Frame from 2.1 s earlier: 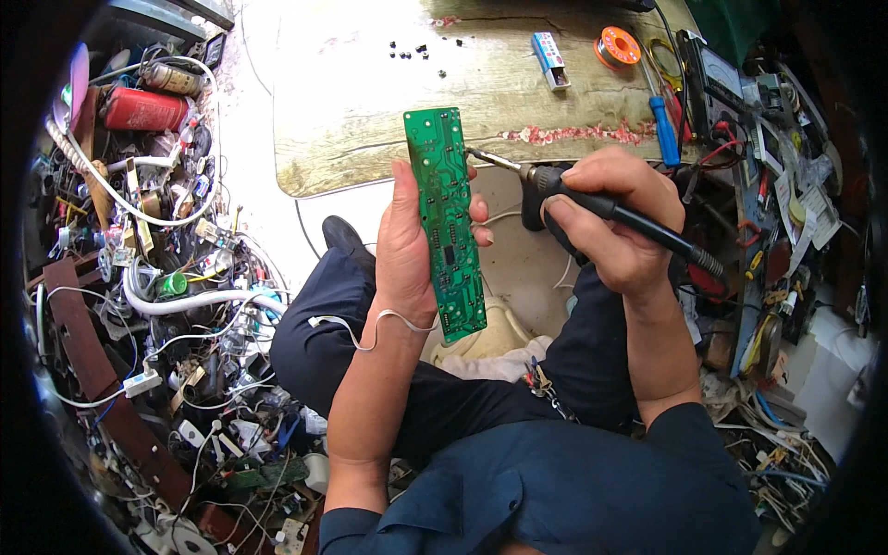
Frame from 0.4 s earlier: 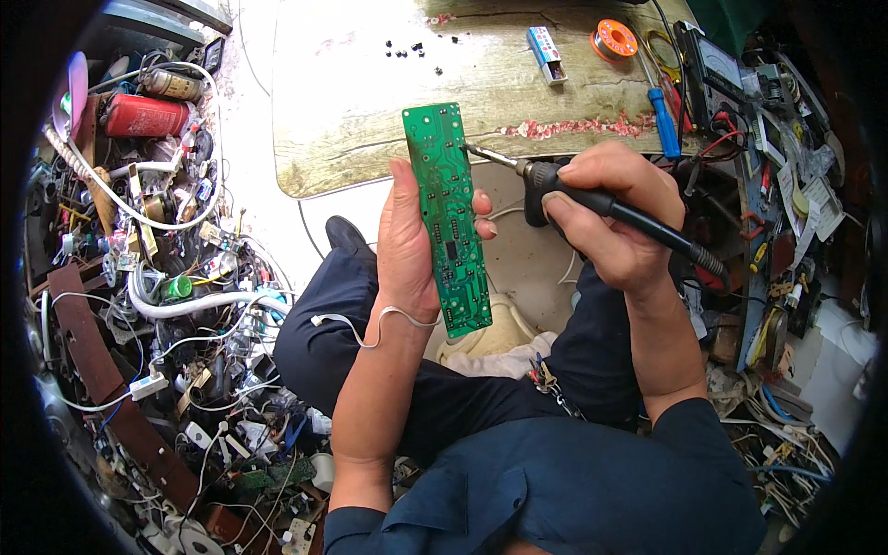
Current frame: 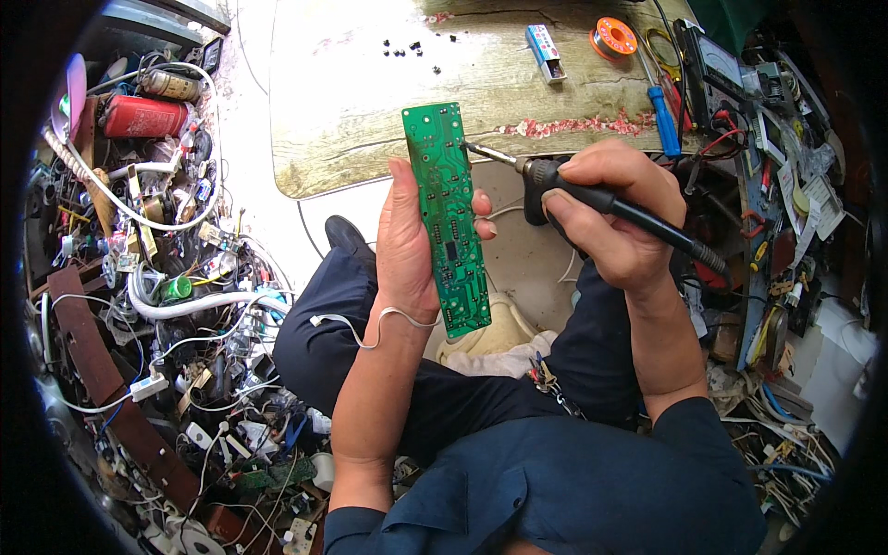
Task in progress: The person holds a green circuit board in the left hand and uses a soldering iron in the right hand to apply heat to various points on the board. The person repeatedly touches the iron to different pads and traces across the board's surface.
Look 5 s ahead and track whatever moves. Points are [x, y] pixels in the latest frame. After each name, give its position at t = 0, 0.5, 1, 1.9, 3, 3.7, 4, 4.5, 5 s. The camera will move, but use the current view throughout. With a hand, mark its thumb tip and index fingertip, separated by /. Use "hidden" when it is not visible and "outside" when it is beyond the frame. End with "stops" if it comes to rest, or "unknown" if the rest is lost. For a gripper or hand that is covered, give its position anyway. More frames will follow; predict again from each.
green circuit board: [448, 221] [448, 220] [449, 219] [451, 219] [452, 218] [451, 216] [452, 216] [449, 212] [449, 203]
left hand: [385, 162]/[454, 161] [386, 163]/[459, 160] [387, 162]/[455, 164] [388, 163]/[463, 160] [393, 159]/[461, 164] [389, 157]/[463, 159] [389, 155]/[462, 158] [390, 155]/[461, 157] [412, 142]/[463, 151]
right hand: [558, 199]/[575, 173] [560, 194]/[578, 169] [561, 197]/[579, 172] [572, 196]/[586, 173] [576, 196]/[591, 174] [569, 194]/[583, 171] [569, 193]/[583, 170] [566, 191]/[580, 167] [561, 183]/[577, 156]

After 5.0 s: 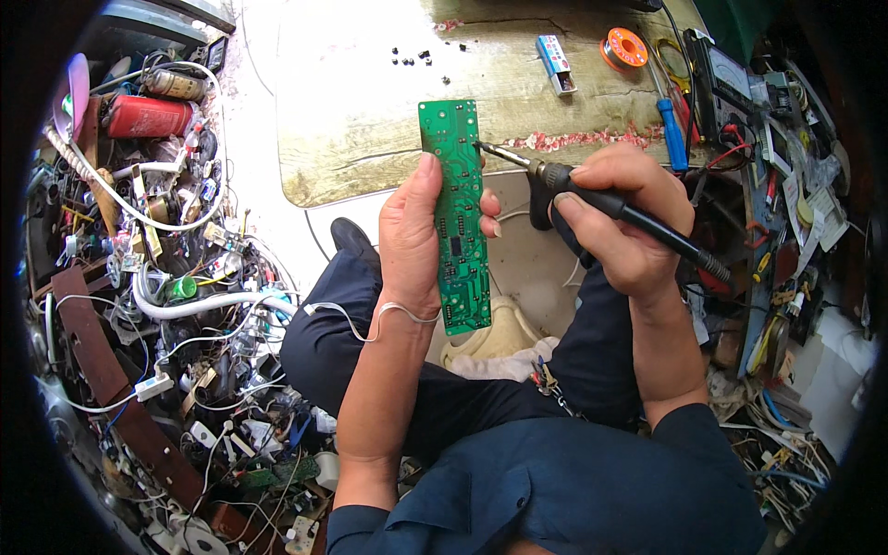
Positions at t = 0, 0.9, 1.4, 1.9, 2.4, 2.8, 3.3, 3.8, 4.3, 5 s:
green circuit board: [458, 216] [458, 208] [458, 210] [458, 209] [458, 209] [459, 208] [460, 209] [459, 206] [465, 202] [472, 179]
black-handled soldering iron: [594, 197] [594, 188] [595, 191] [597, 190] [598, 190] [599, 189] [600, 190] [598, 190] [622, 181] [667, 155]
right hand: [570, 202]/[587, 177] [571, 195]/[586, 168] [571, 196]/[586, 169] [574, 196]/[589, 170] [574, 196]/[589, 170] [574, 195]/[590, 168] [576, 198]/[592, 168] [575, 195]/[588, 167] [600, 188]/[621, 163] [665, 162]/[674, 136]

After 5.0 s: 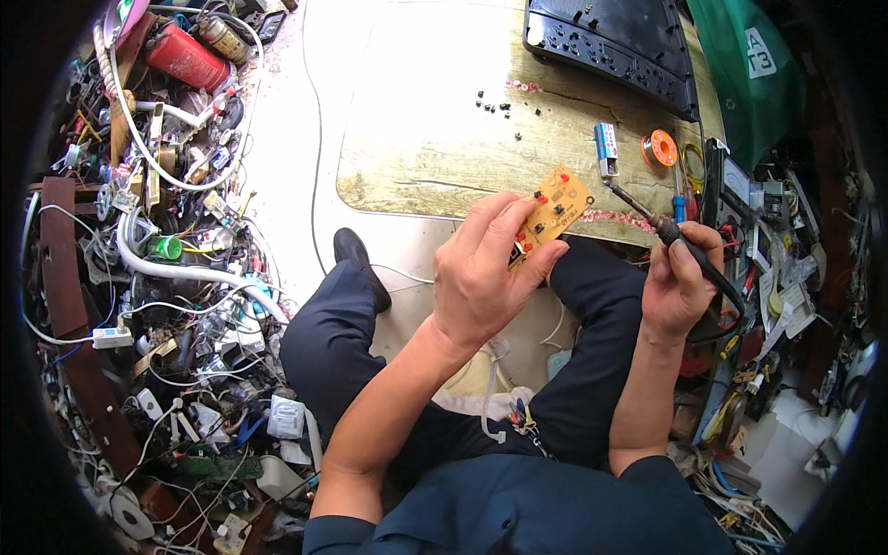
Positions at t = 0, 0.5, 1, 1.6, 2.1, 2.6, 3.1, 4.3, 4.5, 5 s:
green circuit board: [534, 229] [526, 214] [500, 249] [503, 257] [500, 254] [501, 251] [505, 241] [480, 270] [483, 270] [494, 266]
black-handled soldering iron: [680, 243] [678, 243] [652, 259] [636, 273] [631, 269] [627, 262] [624, 258] [674, 221] [664, 217] [658, 231]
left hand: [554, 243]/[529, 200] [535, 226]/[520, 187] [475, 189]/[527, 212] [478, 189]/[537, 209] [476, 186]/[534, 207] [477, 183]/[533, 201] [492, 179]/[530, 212] [447, 209]/[498, 212] [453, 212]/[500, 212] [461, 210]/[512, 208]
right hand: [677, 248]/[688, 230] [674, 250]/[686, 230] [638, 267]/[660, 249] [612, 280]/[640, 259] [608, 276]/[632, 254] [606, 269]/[629, 246] [602, 262]/[624, 243] [650, 204]/[659, 195] [643, 200]/[651, 191] [640, 210]/[645, 196]

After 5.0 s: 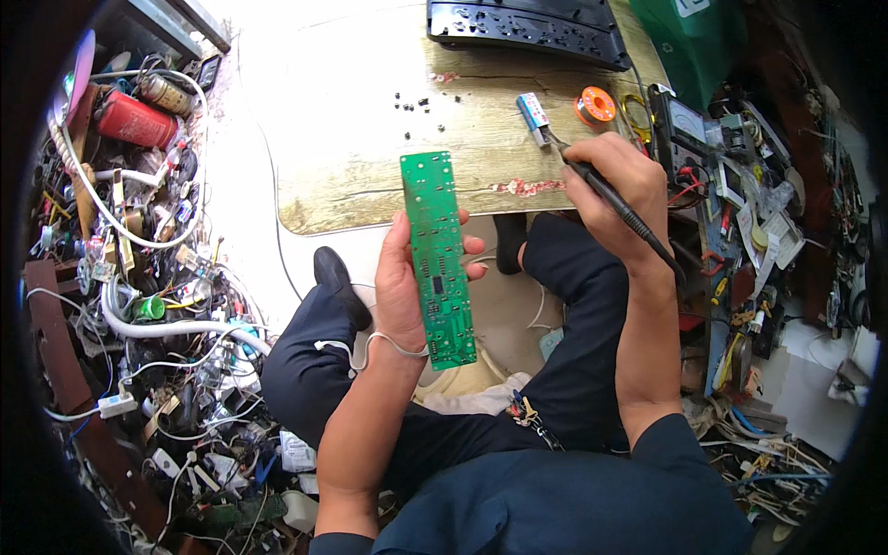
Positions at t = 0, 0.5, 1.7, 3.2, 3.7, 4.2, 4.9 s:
green circuit board: [438, 261] [441, 254] [446, 253] [445, 249] [445, 249] [445, 248] [389, 221]
black-handled soldering iron: [601, 187] [591, 223] [566, 227] [569, 226] [569, 227] [569, 225] [538, 224]
left hand: [392, 213]/[445, 200] [395, 213]/[446, 197] [400, 211]/[449, 197] [397, 211]/[447, 196] [403, 210]/[447, 202] [403, 209]/[446, 198] [390, 230]/[384, 219]
right hand: [577, 171]/[579, 155] [568, 226]/[587, 203] [546, 235]/[562, 207] [547, 235]/[563, 204] [547, 235]/[563, 204] [547, 233]/[562, 205] [513, 227]/[522, 206]

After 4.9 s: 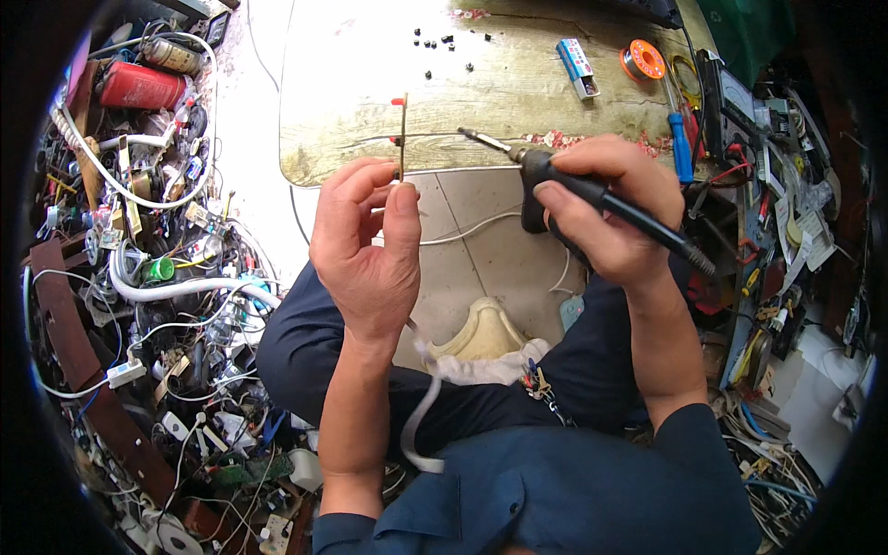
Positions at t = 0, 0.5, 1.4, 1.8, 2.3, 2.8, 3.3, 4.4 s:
green circuit board: [402, 173] [419, 221] [414, 226] [414, 227] [413, 225] [414, 224] [416, 220] [392, 227]
black-handled soldering iron: [581, 187] [586, 188] [562, 195] [560, 195] [560, 194] [558, 193] [555, 192] [660, 149]
left hand: [402, 184]/[397, 171] [375, 170]/[420, 172] [361, 175]/[420, 172] [368, 173]/[418, 169] [363, 174]/[419, 171] [364, 173]/[421, 178] [381, 173]/[419, 175] [332, 182]/[394, 175]
right hand: [551, 188]/[564, 163] [560, 192]/[579, 165] [531, 201]/[550, 173] [529, 201]/[548, 171] [529, 200]/[548, 172] [529, 200]/[546, 171] [527, 199]/[540, 169] [628, 129]/[634, 112]

